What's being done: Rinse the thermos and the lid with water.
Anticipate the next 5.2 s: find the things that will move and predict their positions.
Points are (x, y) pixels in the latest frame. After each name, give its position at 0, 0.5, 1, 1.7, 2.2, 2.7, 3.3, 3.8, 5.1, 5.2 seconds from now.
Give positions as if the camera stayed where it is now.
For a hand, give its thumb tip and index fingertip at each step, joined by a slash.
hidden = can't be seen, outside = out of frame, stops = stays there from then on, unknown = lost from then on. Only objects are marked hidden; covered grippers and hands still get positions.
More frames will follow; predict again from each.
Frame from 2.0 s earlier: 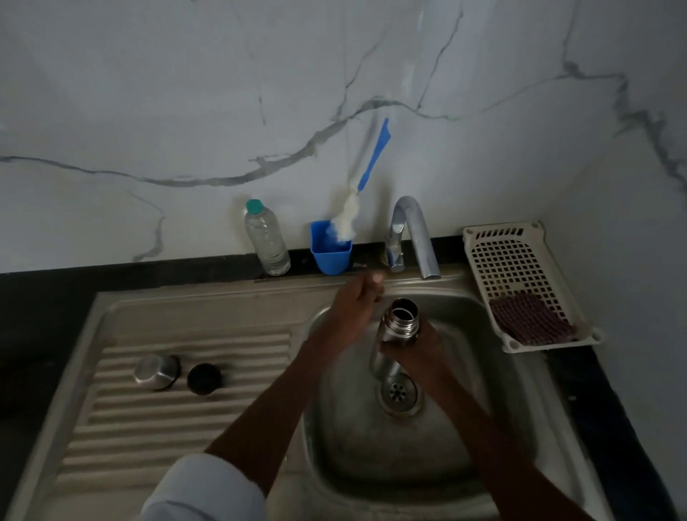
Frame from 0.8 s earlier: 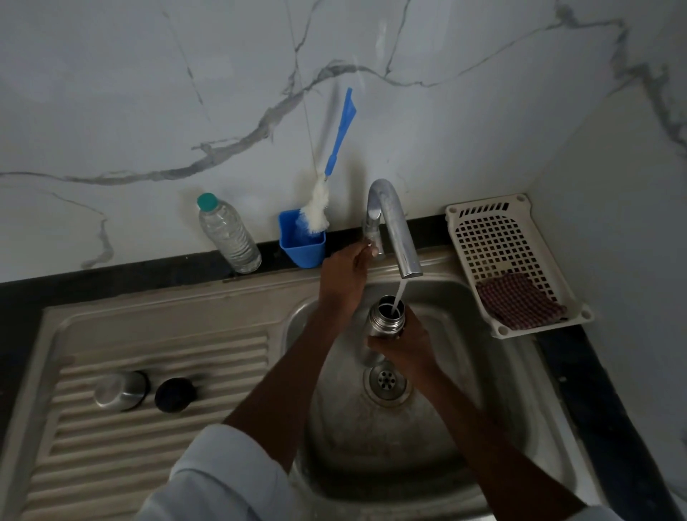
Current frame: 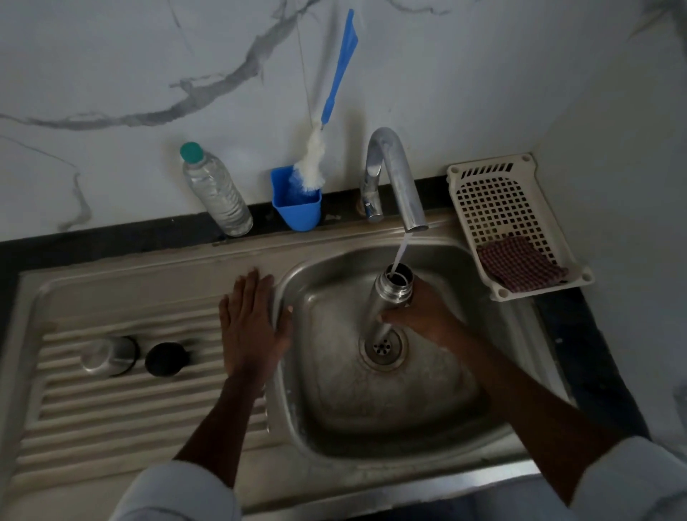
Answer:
stainless steel thermos: (388, 302) (375, 309) (386, 289) (402, 272) (365, 299) (370, 330) (381, 300) (391, 293) (388, 278) (394, 284)
right hand: (384, 322)/(386, 282) (386, 292)/(383, 287) (417, 277)/(384, 289) (414, 274)/(380, 279) (390, 273)/(372, 279) (366, 310)/(381, 296) (373, 317)/(379, 282) (385, 316)/(386, 277) (404, 280)/(376, 286) (406, 281)/(377, 285)

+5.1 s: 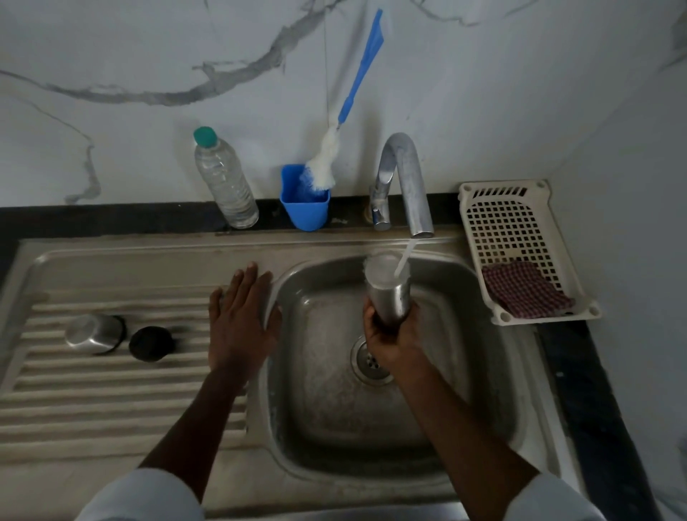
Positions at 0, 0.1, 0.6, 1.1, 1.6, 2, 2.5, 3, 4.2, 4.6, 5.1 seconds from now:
stainless steel thermos: (389, 289) (394, 296) (412, 283) (355, 332) (382, 295) (406, 276) (400, 272) (417, 282) (384, 333) (383, 311) (385, 308)
right hand: (404, 292)/(376, 296) (407, 293)/(377, 295) (409, 284)/(378, 284) (362, 303)/(379, 288) (406, 288)/(383, 292) (404, 281)/(372, 279) (410, 281)/(377, 283) (411, 284)/(380, 284) (372, 333)/(387, 297) (374, 331)/(384, 290) (382, 334)/(386, 290)

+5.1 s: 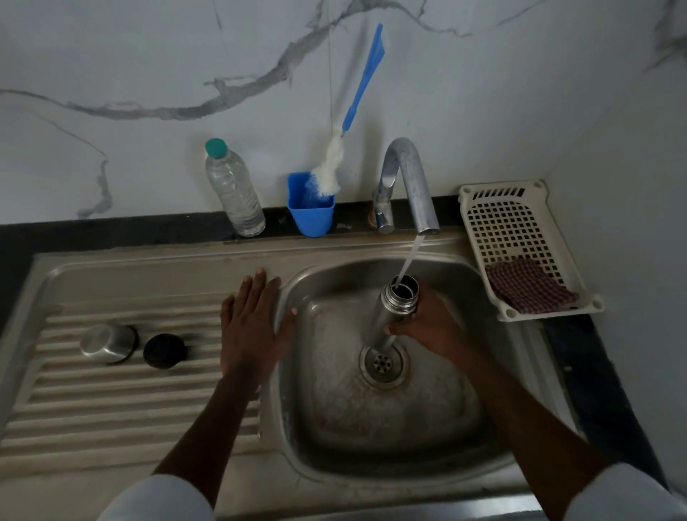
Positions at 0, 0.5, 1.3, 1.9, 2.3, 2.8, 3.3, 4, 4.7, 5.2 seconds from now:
stainless steel thermos: (392, 309) (390, 306) (414, 284) (414, 292) (438, 324) (438, 312) (382, 310) (358, 308) outside outside
left hand: (291, 307)/(272, 279) (292, 306)/(273, 279) (291, 306)/(272, 279) (291, 308)/(272, 279) (315, 274)/(312, 259) (372, 189)/(391, 195) (410, 361)/(386, 301) (418, 354)/(363, 304) outside outside
right hand: (390, 335)/(392, 291) (387, 330)/(390, 284) (405, 286)/(382, 282) (402, 287)/(374, 292) (403, 319)/(381, 314) (419, 305)/(390, 307) (412, 316)/(369, 337) (416, 364)/(418, 353) (235, 392)/(228, 384) (99, 389)/(103, 367)

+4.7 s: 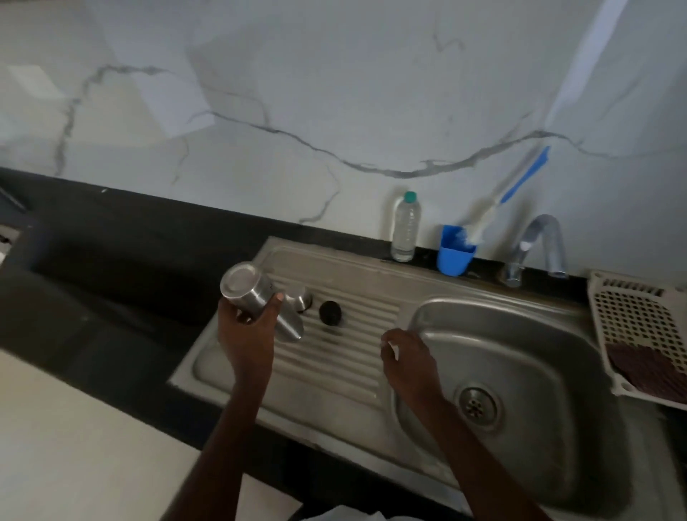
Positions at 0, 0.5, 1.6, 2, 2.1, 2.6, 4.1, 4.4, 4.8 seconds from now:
stainless steel thermos: (261, 301) (242, 285) (240, 301) stops
steel cup lid: (299, 299) (299, 299) (314, 289) (454, 318) (483, 334) (520, 344) (498, 349) (505, 344) (497, 342)
left hand: (278, 298)/(244, 284) (246, 275)/(220, 266) (256, 285)/(258, 280) (403, 294)/(408, 290) (439, 299)/(443, 298) (525, 279)/(513, 270) (419, 320)/(412, 303) stops
right hand: (381, 346)/(377, 340) (302, 315)/(305, 304) (303, 294)/(325, 275) (438, 333)/(469, 302) (462, 345)/(495, 319) (506, 354)/(533, 333) (489, 355)/(500, 340) (509, 327)/(497, 333) (509, 326)/(485, 336)

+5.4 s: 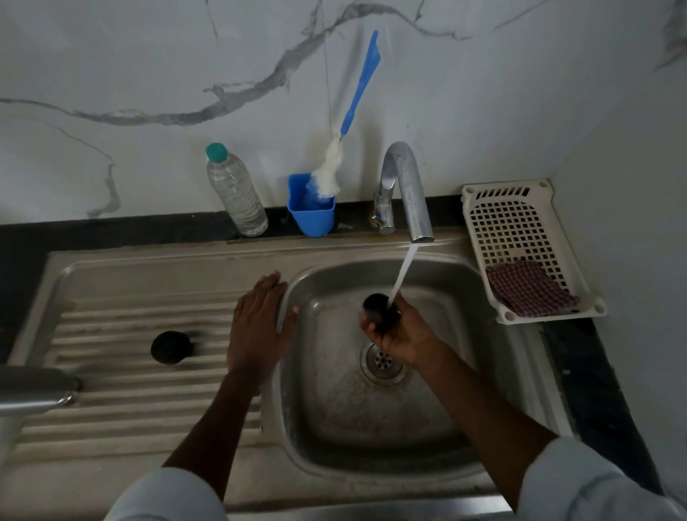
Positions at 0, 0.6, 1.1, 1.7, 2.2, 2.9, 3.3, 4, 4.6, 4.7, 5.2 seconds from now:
steel cup lid: (381, 312) (386, 309) (389, 304) (381, 310) (375, 311) (393, 297) (405, 305) (404, 339) (355, 349) (330, 365) (141, 388)
left hand: (293, 308)/(281, 286) (295, 307)/(283, 286) (295, 308)/(283, 287) (296, 310)/(283, 287) (295, 311)/(282, 288) (299, 308)/(287, 288) (351, 215)/(365, 218) (327, 305)/(334, 300) (257, 421)/(255, 386) (228, 431)/(224, 396) (109, 448)/(105, 425)
right hand: (392, 292)/(370, 305) (368, 317)/(382, 296) (372, 318)/(385, 289) (394, 301)/(372, 305) (384, 300)/(371, 307) (380, 314)/(390, 279) (396, 326)/(401, 287) (391, 342)/(408, 312) (344, 367)/(358, 338) (321, 377)/(334, 345) (124, 423)/(124, 367)

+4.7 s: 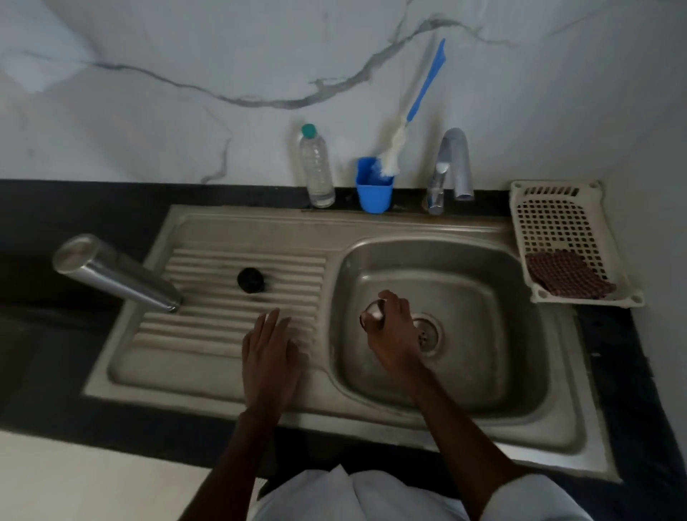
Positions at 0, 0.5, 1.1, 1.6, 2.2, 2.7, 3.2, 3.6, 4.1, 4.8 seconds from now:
steel cup lid: (375, 314) (232, 299) (205, 303) stops
black thermos stopper: (250, 280) (250, 280) (250, 280) (266, 289) (413, 281) (460, 252) (443, 265) (446, 270) (439, 270) (430, 273)
left hand: (289, 345)/(287, 322) (200, 345)/(197, 331) (193, 344)/(196, 327) (176, 325)/(181, 316) (349, 275)/(359, 269) (441, 203)/(441, 200) (435, 201)/(440, 208) (420, 218)/(413, 207) (354, 271)/(345, 249) (352, 267)/(339, 247)
right hand: (366, 319)/(380, 298) (219, 319)/(225, 279) (214, 317)/(213, 273) (253, 292)/(260, 285) (422, 268)/(406, 275) (445, 259)/(458, 241) (429, 270)/(440, 256) (429, 277)/(439, 264) (427, 281)/(436, 263) (426, 286)/(432, 264)

